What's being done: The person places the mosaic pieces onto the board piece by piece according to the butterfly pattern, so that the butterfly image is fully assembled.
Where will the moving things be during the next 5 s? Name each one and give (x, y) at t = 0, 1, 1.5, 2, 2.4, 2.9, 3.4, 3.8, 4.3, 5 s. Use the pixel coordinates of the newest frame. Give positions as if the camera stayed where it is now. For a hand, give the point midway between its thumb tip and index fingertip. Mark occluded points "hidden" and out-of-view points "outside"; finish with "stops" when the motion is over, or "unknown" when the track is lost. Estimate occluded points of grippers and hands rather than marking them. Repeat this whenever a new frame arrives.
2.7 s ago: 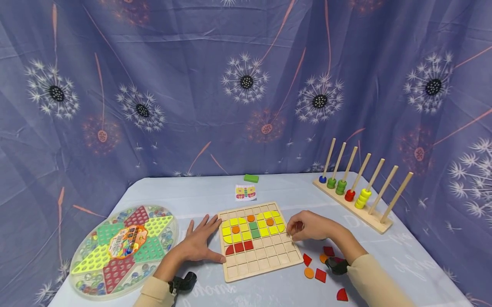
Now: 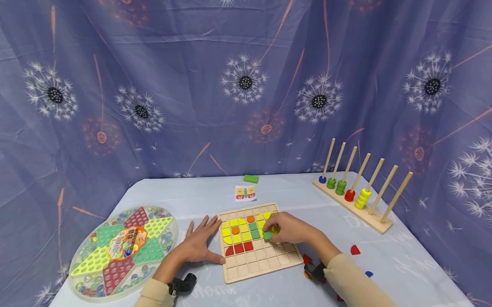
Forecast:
green square tile: (268, 235) (258, 244) stops
red square tile: (328, 252) (328, 252) (328, 252) (326, 245) (322, 243) (312, 240) (286, 239) (270, 239) (266, 241) (267, 241)
right hand: (267, 240) (271, 242) (310, 245) (324, 249) (322, 248) (313, 245) (285, 243) (269, 244) (266, 245) (273, 243)

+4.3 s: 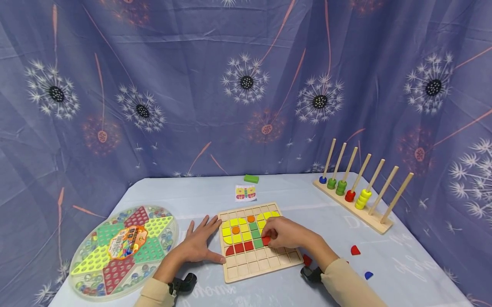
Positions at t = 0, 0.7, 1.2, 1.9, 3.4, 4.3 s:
red square tile: (320, 276) (320, 276) (320, 276) (320, 276) (297, 245) (276, 239)
right hand: (266, 245) (273, 243) (281, 240) (329, 261) (298, 249) (277, 243)

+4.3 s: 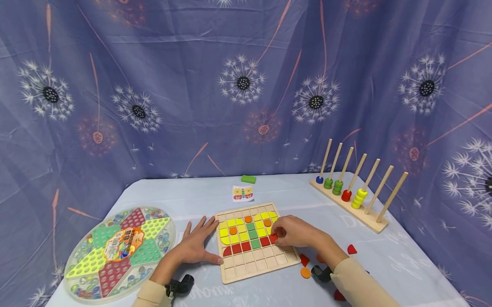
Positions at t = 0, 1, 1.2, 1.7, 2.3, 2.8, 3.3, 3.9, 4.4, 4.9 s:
red quarter-circle tile: (304, 260) (305, 262) (306, 263) (310, 253) (313, 253) (294, 238) (283, 237) stops
right hand: (274, 243) (305, 269) (306, 270) (311, 258) (314, 258) (295, 244) (283, 242) (282, 240) (296, 238) (333, 242)

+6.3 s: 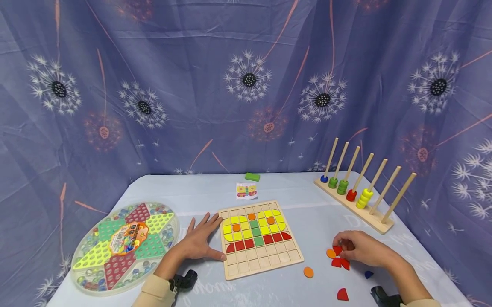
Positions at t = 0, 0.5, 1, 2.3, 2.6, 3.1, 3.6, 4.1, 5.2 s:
red quarter-circle tile: (337, 250) (333, 247) (312, 242) (289, 244) stops
orange round tile: (331, 253) (331, 253) (331, 253) (331, 253) (331, 253) (322, 252) (301, 245) (281, 242) (280, 246)
right hand: (338, 255) (332, 253) (311, 248) (294, 247) (310, 247) (327, 257) (304, 251) (283, 246) (325, 261)

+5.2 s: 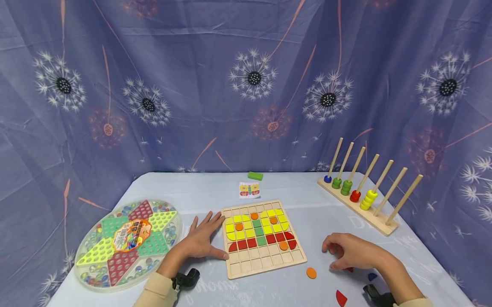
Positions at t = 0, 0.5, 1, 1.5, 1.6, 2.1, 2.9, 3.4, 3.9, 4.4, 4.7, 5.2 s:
red quarter-circle tile: hidden (329, 255) (321, 255) (299, 245) (293, 246) (275, 247) stops
blue semicircle tile: (372, 276) (372, 276) (372, 276) (372, 276) (372, 276) (372, 276) (372, 276) (371, 275) (370, 274) (369, 273) (364, 270) (362, 272)
right hand: (329, 263) (330, 261) (321, 262) (298, 250) (292, 252) (274, 253) (273, 252) (302, 251) (360, 268) (370, 277) (363, 275) (366, 279)

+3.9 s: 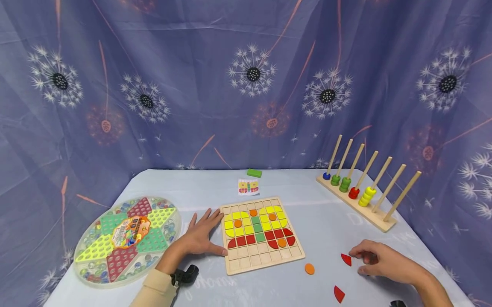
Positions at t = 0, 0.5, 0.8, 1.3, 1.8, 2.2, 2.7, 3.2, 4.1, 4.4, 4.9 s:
blue semicircle tile: (368, 271) (367, 270) (362, 266) (360, 268) (312, 255) (288, 252) (271, 245) (262, 246) stops
right hand: (358, 264) (368, 273) (360, 271) (364, 275) (315, 261) (290, 257) (271, 250) (261, 251) (310, 247) (335, 256) (337, 263)

